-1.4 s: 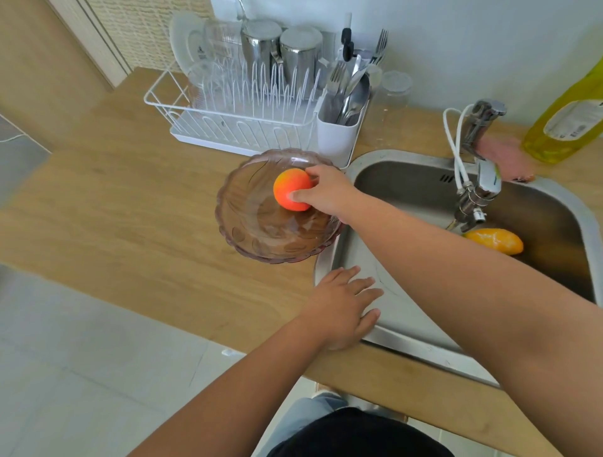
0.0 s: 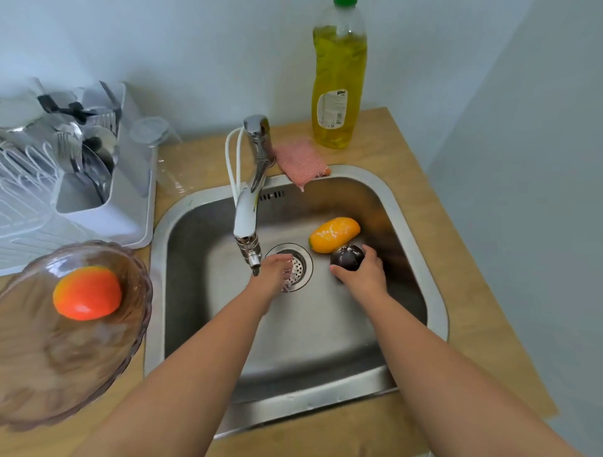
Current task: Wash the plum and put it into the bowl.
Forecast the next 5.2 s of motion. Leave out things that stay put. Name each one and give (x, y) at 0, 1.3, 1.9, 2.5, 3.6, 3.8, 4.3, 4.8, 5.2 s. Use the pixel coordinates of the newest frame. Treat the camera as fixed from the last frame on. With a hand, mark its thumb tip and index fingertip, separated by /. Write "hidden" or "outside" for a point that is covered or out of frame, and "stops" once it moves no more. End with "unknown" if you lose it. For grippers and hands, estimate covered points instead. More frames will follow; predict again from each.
dark purple plum: (348, 259) (269, 277) (262, 278) (265, 272) (249, 267) (260, 270) (255, 274) (265, 281) (265, 281)
left hand: (288, 264)/(294, 258) (250, 263)/(264, 259) (239, 264)/(256, 258) (248, 258)/(263, 255) (228, 261)/(245, 257) (253, 270)/(250, 256) (241, 258)/(245, 258) (266, 280)/(258, 257) (248, 265)/(264, 257)
right hand: (330, 268)/(361, 247) (268, 258)/(257, 254) (253, 275)/(252, 258) (268, 249)/(257, 251) (251, 273)/(253, 253) (268, 246)/(261, 247) (248, 291)/(256, 260) (275, 255)/(259, 269) (262, 267)/(262, 262)

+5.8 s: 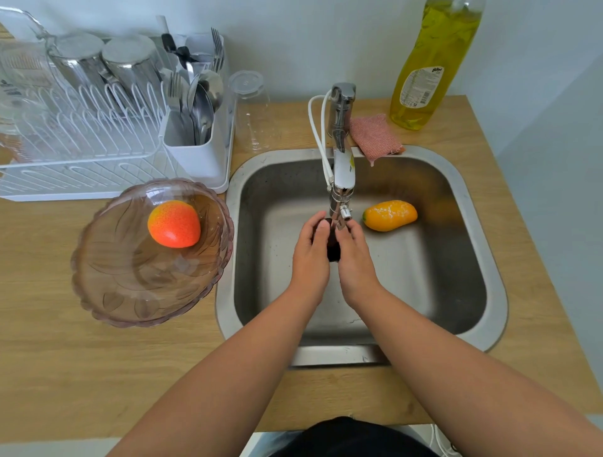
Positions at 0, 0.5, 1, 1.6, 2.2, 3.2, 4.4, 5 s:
dark purple plum: (333, 241) (320, 243) (317, 248) (325, 240) (327, 238) (322, 250) (291, 269) (193, 235)
left hand: (325, 224)/(330, 215) (307, 223)/(328, 230) (302, 232)/(328, 237) (308, 230)/(322, 220) (326, 231)/(333, 219) (305, 234)/(305, 242) (276, 273)/(287, 252) (296, 293)/(293, 277)
right hand: (336, 228)/(329, 219) (319, 242)/(318, 220) (319, 243)/(317, 222) (330, 249)/(337, 226) (340, 227)/(337, 229) (327, 240)/(332, 235) (290, 286)/(299, 248) (191, 262)/(196, 208)

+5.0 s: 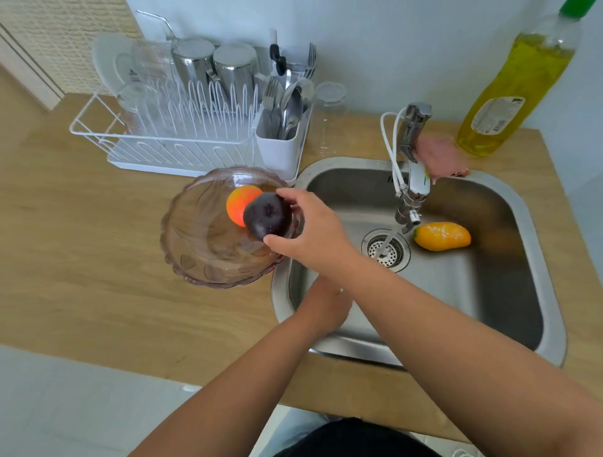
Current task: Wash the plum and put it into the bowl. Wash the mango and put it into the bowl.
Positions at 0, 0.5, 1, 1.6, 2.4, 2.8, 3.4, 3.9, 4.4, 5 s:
dark purple plum: (268, 216) (255, 232) stops
yellow mango: (442, 236) (442, 236) (442, 236) (444, 233) (409, 249) (392, 247) (387, 250) (389, 254) (382, 258) (382, 250)
right hand: (266, 237)/(276, 192) (254, 250)/(263, 212) (420, 269)/(414, 260) (462, 246)/(452, 244) (423, 244)/(418, 243) (374, 261)/(398, 236) (384, 242)/(400, 235) (409, 230)/(400, 244) (398, 227)/(395, 243) (389, 247)/(392, 240)

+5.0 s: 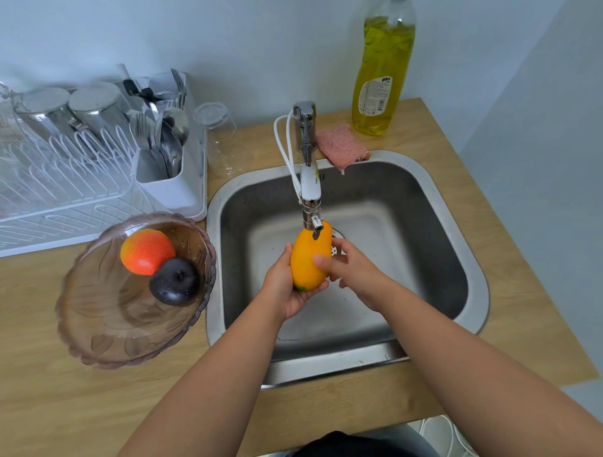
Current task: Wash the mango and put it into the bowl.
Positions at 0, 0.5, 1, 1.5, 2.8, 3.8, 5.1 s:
yellow mango: (311, 256) (337, 266) (314, 246) (324, 269) (317, 254) (314, 260) (303, 261)
left hand: (292, 242)/(309, 254) (337, 259)/(329, 244) (302, 239)/(308, 244) (308, 246)/(314, 248) (290, 241)/(295, 248) (296, 241)/(297, 236) (273, 230)/(283, 233)
right hand: (314, 253)/(320, 242) (350, 236)/(347, 238) (335, 246)/(337, 231) (328, 230)/(331, 243) (313, 255)/(335, 232) (311, 272)/(316, 236) (308, 262)/(309, 239)

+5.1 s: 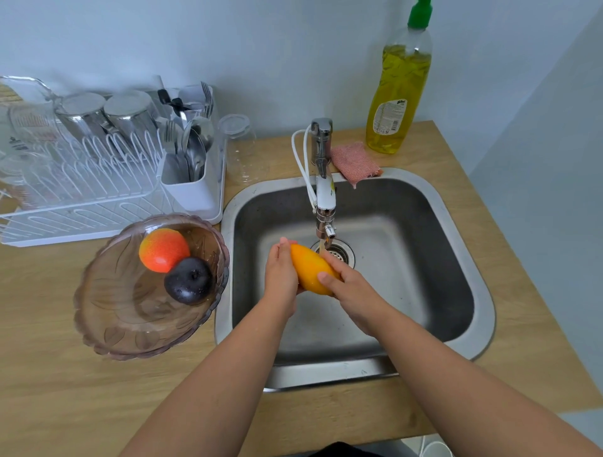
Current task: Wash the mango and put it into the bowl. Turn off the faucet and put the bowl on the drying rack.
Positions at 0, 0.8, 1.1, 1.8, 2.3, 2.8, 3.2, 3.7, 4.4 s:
yellow mango: (313, 269) (320, 295) (298, 297) (292, 287) (256, 261) (131, 299) (145, 304) (153, 300) (135, 292)
left hand: (285, 237)/(293, 241) (313, 296)/(305, 276) (301, 299)/(289, 265) (288, 283)/(270, 270) (235, 258)/(230, 237) (100, 284)/(93, 271) (121, 291)/(121, 280) (131, 282)/(127, 276) (174, 212)/(177, 201)
right hand: (317, 270)/(319, 248) (322, 279)/(335, 263) (306, 290)/(312, 266) (306, 311)/(316, 283) (269, 305)/(276, 256) (145, 335)/(155, 292) (154, 334)/(165, 302) (161, 327)/(155, 292) (249, 254)/(236, 232)

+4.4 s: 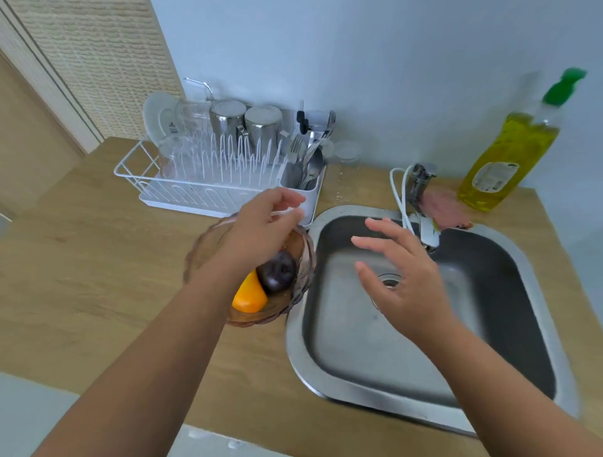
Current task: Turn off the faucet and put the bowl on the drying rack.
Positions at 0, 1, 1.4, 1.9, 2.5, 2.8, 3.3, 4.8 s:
red-orange peach: (263, 238) (263, 238) (263, 238) (263, 238) (263, 238) (263, 238) (263, 238) (240, 210)
dark purple plum: (277, 271) (277, 271) (277, 271) (277, 271) (277, 271) (277, 271) hidden (261, 247)
yellow mango: (248, 290) (248, 290) (248, 290) (248, 290) (248, 290) (248, 290) (248, 290) (206, 259)
scalloped tinted glass bowl: (250, 269) (250, 269) (250, 269) (250, 269) (250, 269) (250, 269) (250, 269) (229, 242)
chrome lever faucet: (423, 213) (427, 216) (425, 215) (424, 218) (431, 220) (437, 220) stops
left hand: (300, 210)/(305, 202) (437, 169)/(441, 165) (434, 183)/(434, 174) (434, 185)/(434, 175) (430, 185)/(432, 175) (431, 186)/(434, 180) (359, 235)/(375, 225) (138, 264)/(145, 244)
right hand: (361, 264)/(355, 241) (429, 231)/(428, 213) (429, 231)/(427, 215) (414, 239)/(423, 222) (432, 244)/(437, 225) (433, 240)/(433, 219) (392, 239)/(385, 219) (296, 236)/(291, 211)

